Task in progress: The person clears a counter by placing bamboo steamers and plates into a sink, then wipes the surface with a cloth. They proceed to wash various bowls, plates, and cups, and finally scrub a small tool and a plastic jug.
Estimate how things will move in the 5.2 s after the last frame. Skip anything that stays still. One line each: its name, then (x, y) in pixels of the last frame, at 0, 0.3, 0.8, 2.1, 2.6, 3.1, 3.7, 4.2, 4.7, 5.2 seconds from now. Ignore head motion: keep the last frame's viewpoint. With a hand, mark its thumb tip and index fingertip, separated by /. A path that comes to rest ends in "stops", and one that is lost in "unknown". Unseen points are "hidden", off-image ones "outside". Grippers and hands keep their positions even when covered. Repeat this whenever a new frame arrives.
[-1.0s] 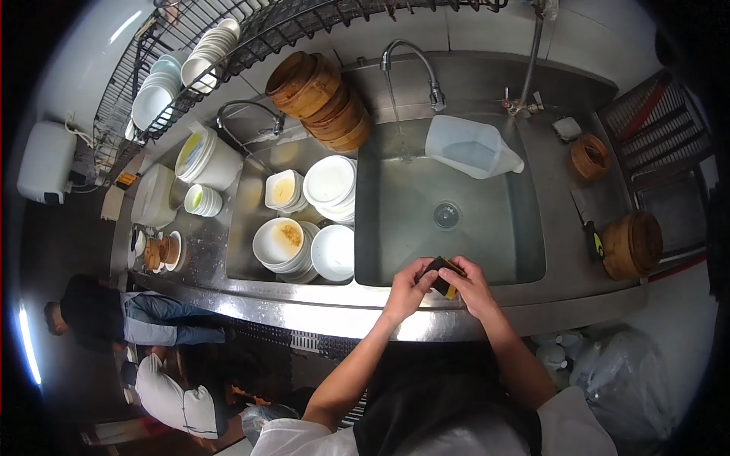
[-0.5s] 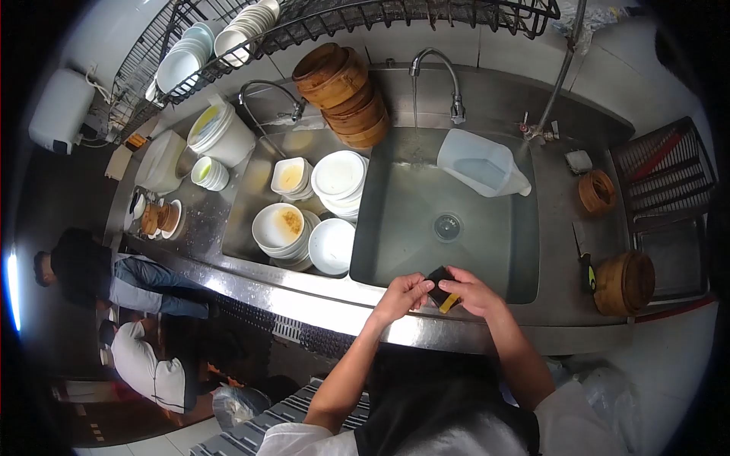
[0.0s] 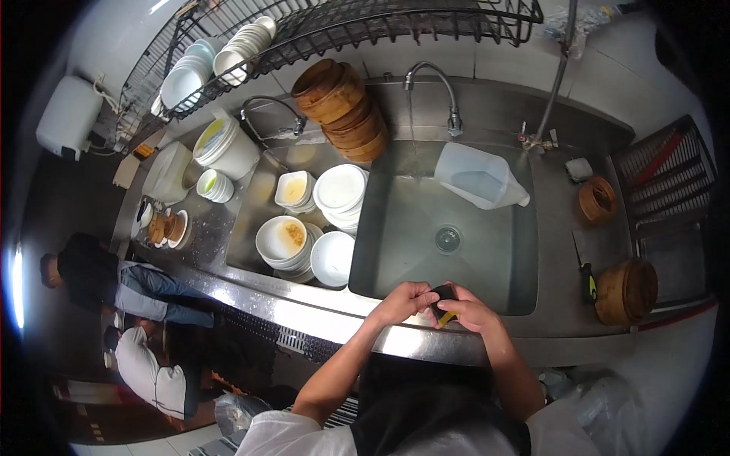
black and yellow scouring sponge: (444, 303) (453, 303) (412, 288) (372, 264) (441, 285) (454, 284) (539, 167) (533, 154) stops
left hand: (439, 295)/(428, 307) (447, 295)/(439, 304) (406, 282)/(404, 291) (366, 254)/(359, 263) (299, 132)/(293, 135) (301, 123)/(301, 124) (471, 163)/(471, 159) (530, 133)/(527, 138) stops
right hand: (441, 305)/(436, 296) (450, 303)/(443, 291) (407, 287)/(407, 282) (362, 250)/(360, 247) (439, 278)/(442, 272) (457, 273)/(458, 273) (536, 166)/(542, 167) (537, 151)/(541, 154) stops

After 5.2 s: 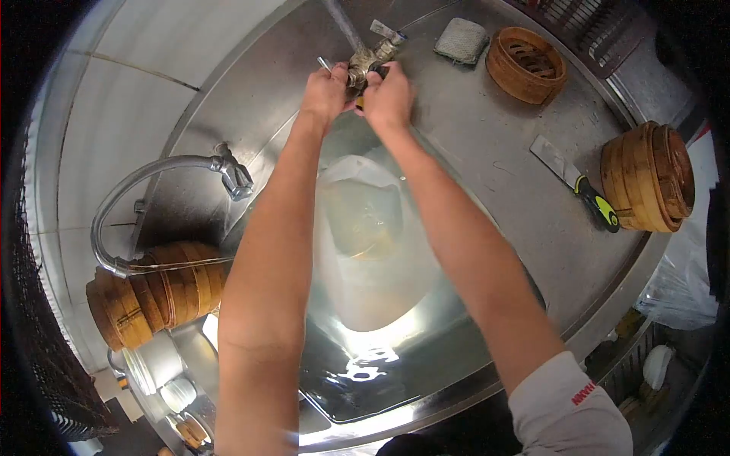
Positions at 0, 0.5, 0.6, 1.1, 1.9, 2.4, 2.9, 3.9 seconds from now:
black and yellow scouring sponge: (370, 84) (371, 82) (376, 78) (379, 77) (376, 79) (369, 82) (374, 80) (400, 70)
right hand: (370, 75)/(377, 71) (376, 72)/(387, 70) (374, 74)/(386, 72) (377, 70)/(385, 73) (373, 74)/(375, 82) (370, 81)/(385, 76) (373, 68)/(384, 69) (390, 70)/(404, 66)

